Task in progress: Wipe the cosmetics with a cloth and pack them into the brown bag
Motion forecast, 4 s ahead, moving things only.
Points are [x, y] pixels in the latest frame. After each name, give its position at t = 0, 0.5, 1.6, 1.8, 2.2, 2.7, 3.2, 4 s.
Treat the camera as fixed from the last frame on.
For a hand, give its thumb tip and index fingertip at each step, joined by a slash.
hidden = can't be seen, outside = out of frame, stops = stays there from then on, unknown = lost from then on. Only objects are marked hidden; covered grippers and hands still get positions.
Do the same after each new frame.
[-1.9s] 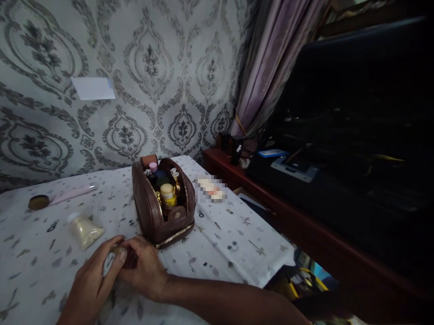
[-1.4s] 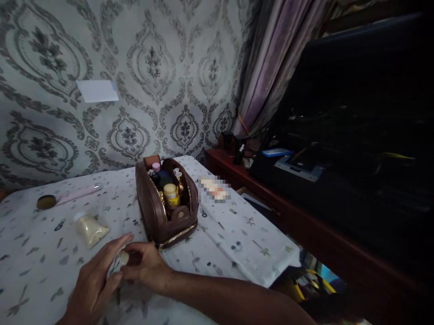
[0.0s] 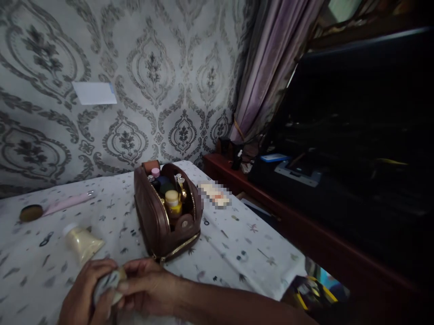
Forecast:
small cream jar with yellow lid: [118, 281] [115, 285] [122, 276] [114, 283] [111, 286] [116, 280] [111, 281] [108, 278]
white wiping cloth: [104, 286] [100, 286] [111, 284] [102, 283] [97, 290] [100, 286] [91, 284] [90, 296]
left hand: [108, 279]/[112, 269] [104, 275]/[113, 267] [116, 282]/[123, 262] [106, 271]/[114, 256] [92, 272]/[105, 257] [108, 278]/[109, 264] [97, 270]/[104, 264] [88, 271]/[108, 265]
right hand: [119, 294]/[112, 285] [122, 292]/[109, 280] [119, 288]/[114, 276] [117, 281]/[111, 279] [111, 293]/[108, 278] [122, 274]/[116, 279] [113, 292]/[113, 277] [110, 281]/[113, 278]

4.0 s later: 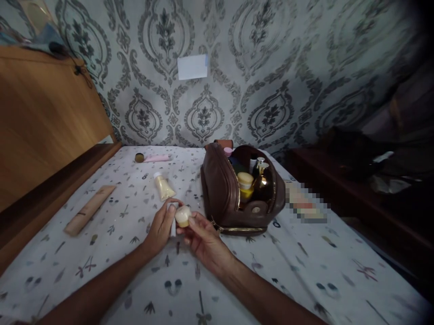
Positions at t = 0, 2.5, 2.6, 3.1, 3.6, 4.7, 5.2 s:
small cream jar with yellow lid: [183, 216] [235, 156] stops
left hand: [174, 203]/[183, 207] [189, 215]/[191, 219] [189, 213]/[190, 216] [180, 199]/[175, 198] [172, 198]/[169, 215] [145, 153]/[142, 148] [135, 156]/[140, 154]
right hand: [188, 217]/[186, 218] [241, 138]/[236, 142] [223, 163]/[223, 171] [158, 249]/[165, 244] [164, 246]/[165, 244] [168, 238]/[178, 241] [169, 237]/[180, 239]

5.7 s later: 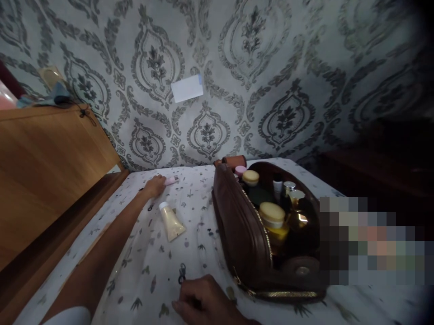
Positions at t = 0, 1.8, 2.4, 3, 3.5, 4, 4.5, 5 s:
white wiping cloth: hidden [160, 261] [155, 240] [152, 250] [157, 254] [167, 274] [149, 232] hidden
pink tube with silver cap: [167, 181] [186, 279] [179, 287] [176, 265] [177, 273] [179, 262] [162, 250] [165, 255]
left hand: [168, 187]/[167, 181] [164, 239]/[163, 227] [165, 229]/[166, 237] [162, 227]/[162, 223] [161, 227]/[171, 233] [177, 239]/[179, 238] [159, 234]/[153, 221] [114, 235]/[108, 232]
right hand: [178, 308]/[191, 316] [182, 266]/[178, 250] [173, 299]/[170, 263] [176, 303]/[171, 257] [174, 309]/[175, 256] [174, 302]/[179, 245] [181, 289]/[173, 278] [183, 292]/[174, 291]

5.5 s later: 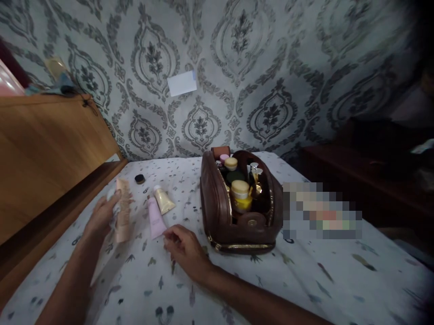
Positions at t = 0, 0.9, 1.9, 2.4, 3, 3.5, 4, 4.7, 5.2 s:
white wiping cloth: hidden [151, 214] [141, 211] [144, 214] [143, 204] [137, 203] [138, 206] [144, 206] [149, 200]
long peach tube: [123, 211] [163, 223] [160, 224] [162, 217] [161, 229] [161, 222] stops
left hand: [119, 194]/[120, 200] [148, 187]/[153, 192] [147, 192]/[149, 188] [140, 188]/[145, 185] [145, 193]/[151, 193] [129, 189]/[137, 186] [132, 189]/[135, 186] [141, 192]/[134, 187] [151, 194]/[156, 197]
right hand: [166, 243]/[163, 242] [162, 251]/[163, 221] [156, 249]/[158, 226] [157, 239]/[162, 227] [161, 233]/[158, 227] [168, 223]/[163, 225] [166, 224]/[161, 224] [166, 224]/[162, 222] [165, 228]/[166, 212]

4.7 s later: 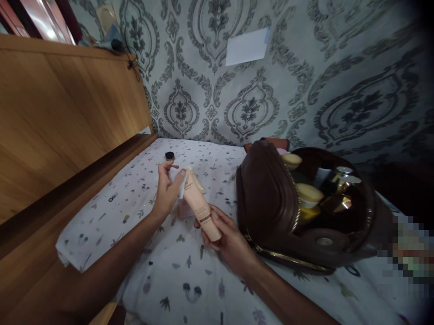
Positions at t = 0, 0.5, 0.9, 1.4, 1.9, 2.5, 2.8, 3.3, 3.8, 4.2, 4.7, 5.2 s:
white wiping cloth: [182, 185] [187, 180] [187, 200] [189, 194] [201, 209] [183, 196] [178, 195] [188, 198] [178, 189] [179, 193] [204, 211] [205, 210]
long peach tube: [201, 207] [200, 205] [198, 208] [198, 199] [206, 187] [193, 203] [191, 204] [196, 197] [191, 201] [194, 203] [202, 190] [204, 187]
left hand: [182, 170]/[174, 163] [192, 174]/[193, 178] [193, 179]/[198, 185] [199, 178]/[201, 182] [211, 195]/[214, 195] [191, 174]/[189, 177] [184, 174]/[184, 170] [198, 182]/[200, 183] [187, 170]/[186, 172] [188, 172]/[186, 175] [216, 200]/[212, 202] [214, 199]/[210, 190]
right hand: [209, 211]/[199, 206] [207, 214]/[202, 197] [204, 216]/[202, 205] [201, 218]/[199, 204] [213, 212]/[210, 193] [196, 228]/[198, 202] [197, 225]/[191, 212] [197, 224]/[202, 200] [196, 229]/[194, 206] [198, 227]/[197, 204] [207, 222]/[208, 195] [204, 222]/[209, 194]

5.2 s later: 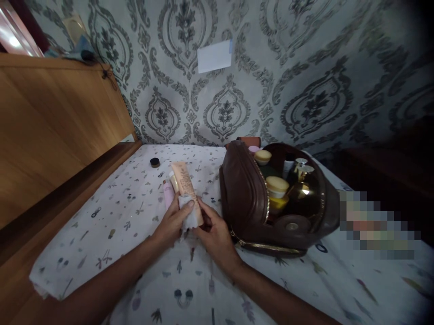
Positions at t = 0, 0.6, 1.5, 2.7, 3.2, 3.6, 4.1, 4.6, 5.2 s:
white wiping cloth: [189, 213] [170, 200] [168, 199] [176, 204] [184, 195] [209, 153] [315, 169] [290, 164] [279, 159]
long peach tube: [186, 190] [179, 198] [181, 203] [183, 197] [193, 191] [266, 174] [380, 192] [342, 184] [312, 182]
left hand: [195, 200]/[193, 192] [166, 178]/[180, 183] [173, 180]/[178, 183] [179, 179]/[189, 186] [188, 167]/[201, 173] [241, 144]/[222, 141] [307, 174]/[366, 174] [291, 176]/[321, 179] [284, 168]/[310, 166]
right hand: [190, 225]/[193, 197] [184, 226]/[181, 209] [189, 231]/[195, 200] [182, 232]/[187, 210] [185, 231]/[193, 210] [277, 226]/[252, 201] [379, 201]/[372, 213] [334, 182]/[349, 207] [300, 184]/[323, 198]

